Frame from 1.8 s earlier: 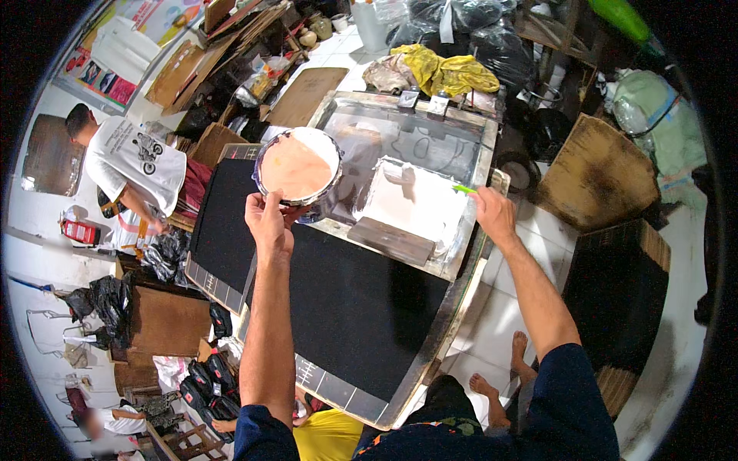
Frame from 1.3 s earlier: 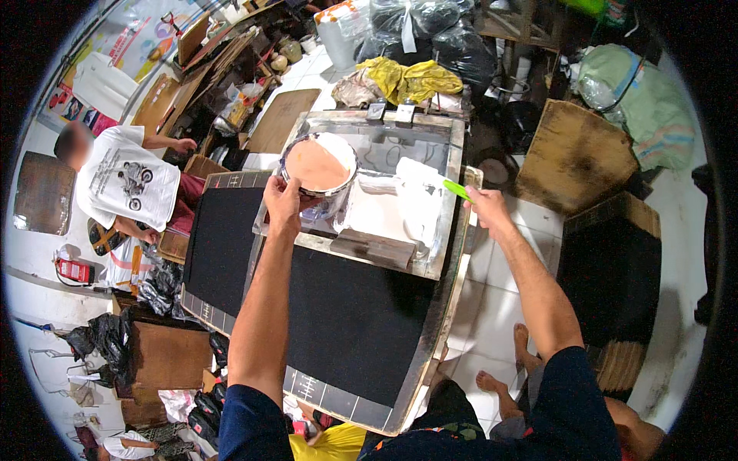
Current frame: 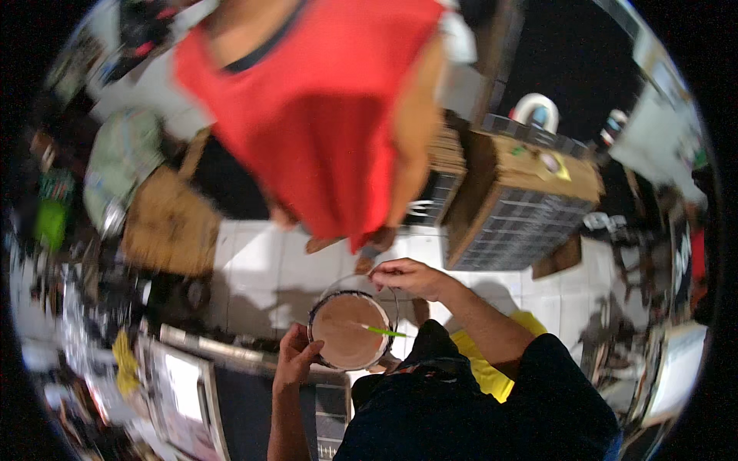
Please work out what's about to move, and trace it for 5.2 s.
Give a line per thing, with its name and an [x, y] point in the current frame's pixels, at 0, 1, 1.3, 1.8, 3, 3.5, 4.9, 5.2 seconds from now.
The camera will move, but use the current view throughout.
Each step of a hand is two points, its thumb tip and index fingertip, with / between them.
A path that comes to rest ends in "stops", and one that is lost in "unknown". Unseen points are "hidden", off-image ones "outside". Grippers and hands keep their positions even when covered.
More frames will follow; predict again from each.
tub of pale ink: [348, 330] [464, 302] [467, 292] [445, 306] hidden hidden hidden hidden
wooden squeegee: hidden hidden hidden hidden [172, 385] [197, 390] [211, 399] [208, 400]
hinged screen printing frame: [182, 398] [182, 398] [182, 398] [182, 398] [182, 398] [182, 398] [182, 398] [193, 408]
left hand: [320, 342]/[313, 335] [385, 256]/[418, 261] [400, 269]/[414, 270] [319, 424]/[316, 417] [245, 440]/[227, 447] [248, 441]/[228, 446] [248, 444]/[228, 447] [240, 444]/[223, 446]
right hand: [371, 279]/[367, 284] [460, 307]/[463, 308] [459, 302]/[461, 302] [366, 300]/[375, 302] [174, 386]/[165, 384] [198, 391]/[188, 390] [214, 394]/[202, 398] [206, 394]/[198, 398]

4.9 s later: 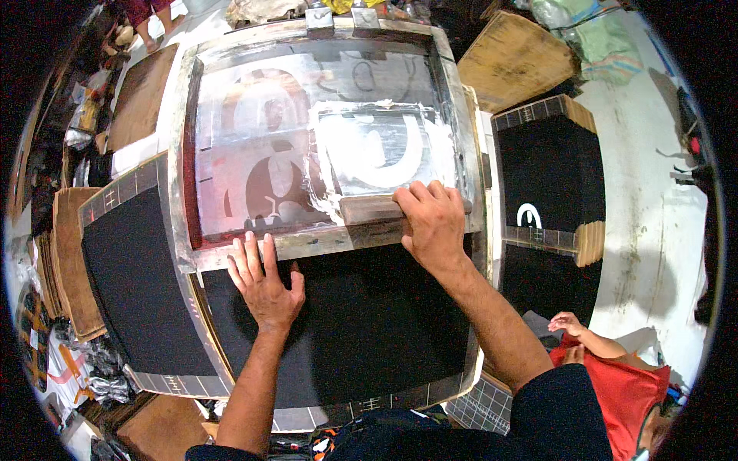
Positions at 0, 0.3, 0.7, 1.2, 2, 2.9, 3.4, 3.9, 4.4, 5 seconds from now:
wooden squeegee: [390, 207] [390, 204] [396, 188] [370, 85] [452, 102] outside hidden hidden hidden hidden
hinged screen printing frame: [323, 138] [320, 135] [323, 140] [315, 140] [314, 85] outside outside outside outside outside
board with black shirt: [138, 286] [138, 286] [138, 286] [138, 286] [138, 286] [147, 290] [142, 288] [296, 294] [345, 271] [343, 271]
left hand: [291, 269]/[266, 236] [285, 257]/[268, 230] [283, 262]/[267, 234] [282, 262]/[269, 235] [238, 213]/[175, 145] [224, 346]/[221, 326] [238, 301]/[214, 260] [304, 357]/[275, 340] [258, 358]/[232, 352] [257, 359]/[227, 357]
right hand: [412, 223]/[401, 201] [413, 210]/[402, 193] [421, 196]/[407, 171] [379, 97]/[379, 67] [421, 109]/[500, 72] unknown

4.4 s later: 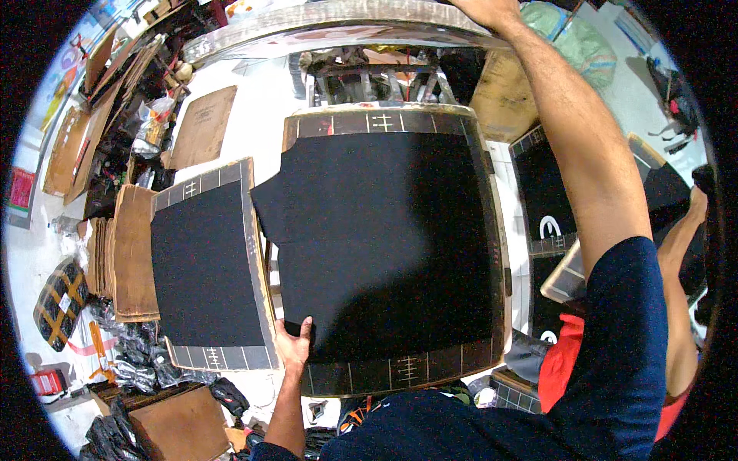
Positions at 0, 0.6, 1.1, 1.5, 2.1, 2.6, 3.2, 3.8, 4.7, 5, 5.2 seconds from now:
wooden squeegee: hidden hidden hidden [437, 95] [413, 142] [409, 143] [403, 127] [419, 182] [411, 149] [400, 112] [419, 172]
hinged screen printing frame: [352, 29] [350, 28] [347, 19] [376, 85] [371, 134] stops
left hand: [309, 319]/[284, 319] [309, 319]/[279, 321] [310, 317]/[285, 321] [251, 167]/[275, 149] [355, 222]/[321, 200] [353, 226]/[322, 200] [353, 229]/[323, 202] [354, 224]/[324, 200] [351, 220]/[328, 201] stops
right hand: outside outside outside [419, 102]/[451, 88] [413, 151]/[417, 138] [410, 151]/[409, 135] [401, 132]/[405, 120] [428, 185]/[422, 174] [421, 155]/[415, 137] [403, 119]/[403, 104] [429, 176]/[427, 167]

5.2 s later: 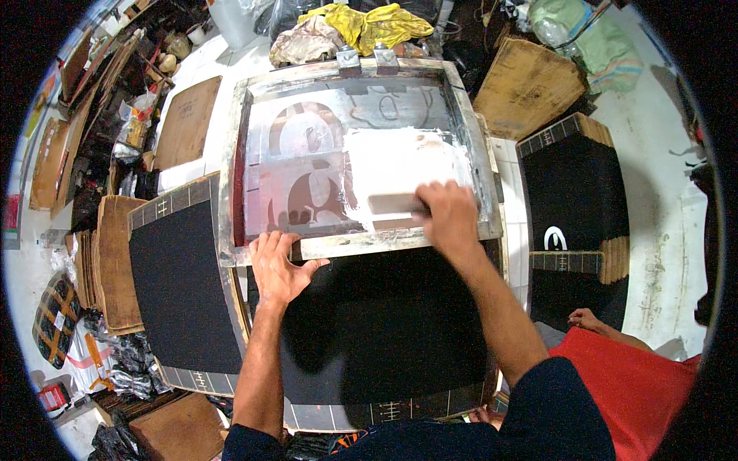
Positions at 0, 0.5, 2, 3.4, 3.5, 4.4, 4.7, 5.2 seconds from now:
wooden squeegee: [411, 205] [439, 154] outside hidden hidden [445, 24] [419, 200] [399, 131]
hinged screen printing frame: [352, 156] [363, 123] [313, 10] [310, 10] [308, 9] [347, 78] [358, 157] [352, 156]
board with black shirt: [184, 288] [184, 288] [176, 285] [373, 286] [371, 288] [373, 297] stops
left hand: [325, 262]/[296, 240] [290, 224]/[243, 185] [283, 299]/[267, 257] [294, 373]/[266, 366] [294, 374]/[266, 368] [232, 275]/[215, 256] [214, 232]/[247, 220] [329, 261]/[289, 234]
right hand: [422, 210]/[421, 200] [399, 172]/[462, 140] outside outside outside [414, 33]/[471, 15] [393, 211]/[420, 190] [393, 138]/[402, 120]

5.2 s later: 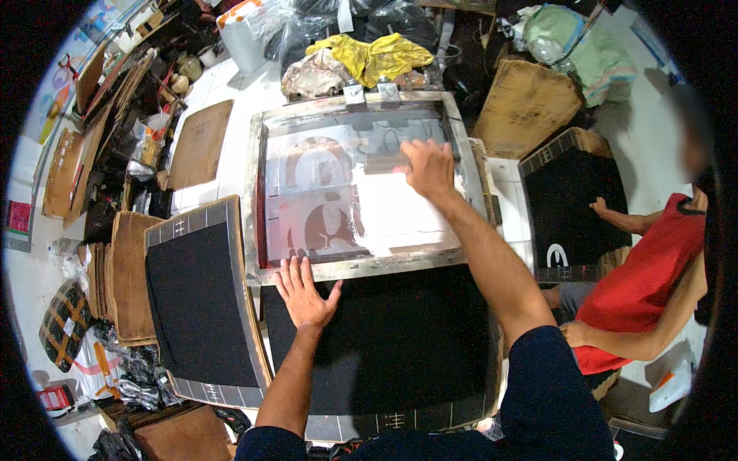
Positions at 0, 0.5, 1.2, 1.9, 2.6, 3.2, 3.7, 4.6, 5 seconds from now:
wooden squeegee: [402, 161] [410, 210] [413, 216] [416, 251] [425, 255] stops
left hand: [339, 282]/[302, 258] [336, 284]/[304, 257] [335, 284]/[303, 258] [337, 283]/[302, 256] [247, 277]/[240, 283] [253, 281]/[238, 282] stops
right hand: [396, 169]/[404, 152] [401, 220]/[411, 204] [411, 224]/[416, 209] [422, 261]/[421, 245] [502, 259]/[496, 253] [380, 206]/[382, 170] [382, 210]/[384, 192] [399, 220]/[391, 209] [416, 191]/[431, 150]

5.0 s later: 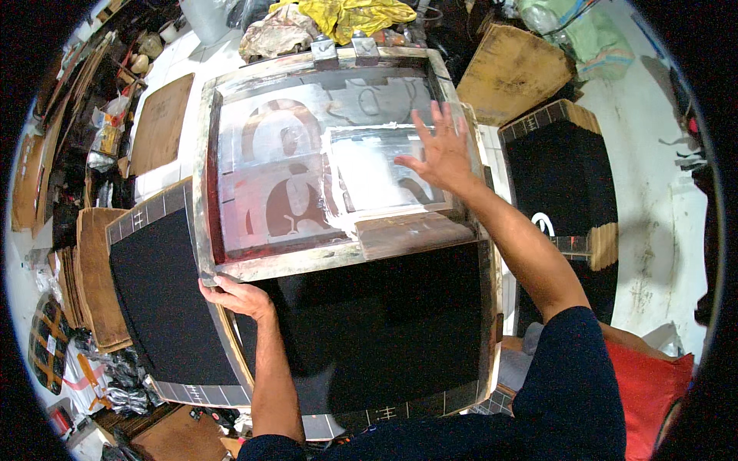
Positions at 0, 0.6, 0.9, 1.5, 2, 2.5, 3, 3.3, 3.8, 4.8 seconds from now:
wooden squeegee: [412, 234] [412, 234] [412, 234] [412, 234] [404, 217] [404, 200] [393, 173] [369, 108] [401, 221] outside
hinged screen printing frame: [332, 159] [330, 159] [329, 158] [327, 157] [332, 159] [331, 159] [329, 160] [329, 159] [334, 155] outside
left hand: [214, 278]/[199, 280] [213, 277]/[197, 280] [215, 277]/[198, 280] [212, 277]/[197, 279] [217, 278]/[196, 278] [218, 277]/[195, 279] [218, 279]/[196, 281] [216, 280]/[195, 282] [218, 271]/[195, 276] [259, 359]/[237, 346]
right hand: [398, 159]/[415, 112] [373, 186]/[391, 117] [402, 149]/[441, 96] [413, 164]/[432, 97] [410, 230]/[407, 205] [418, 207]/[410, 180] [403, 179]/[399, 151] [376, 117]/[376, 95] [410, 230]/[406, 216] unknown

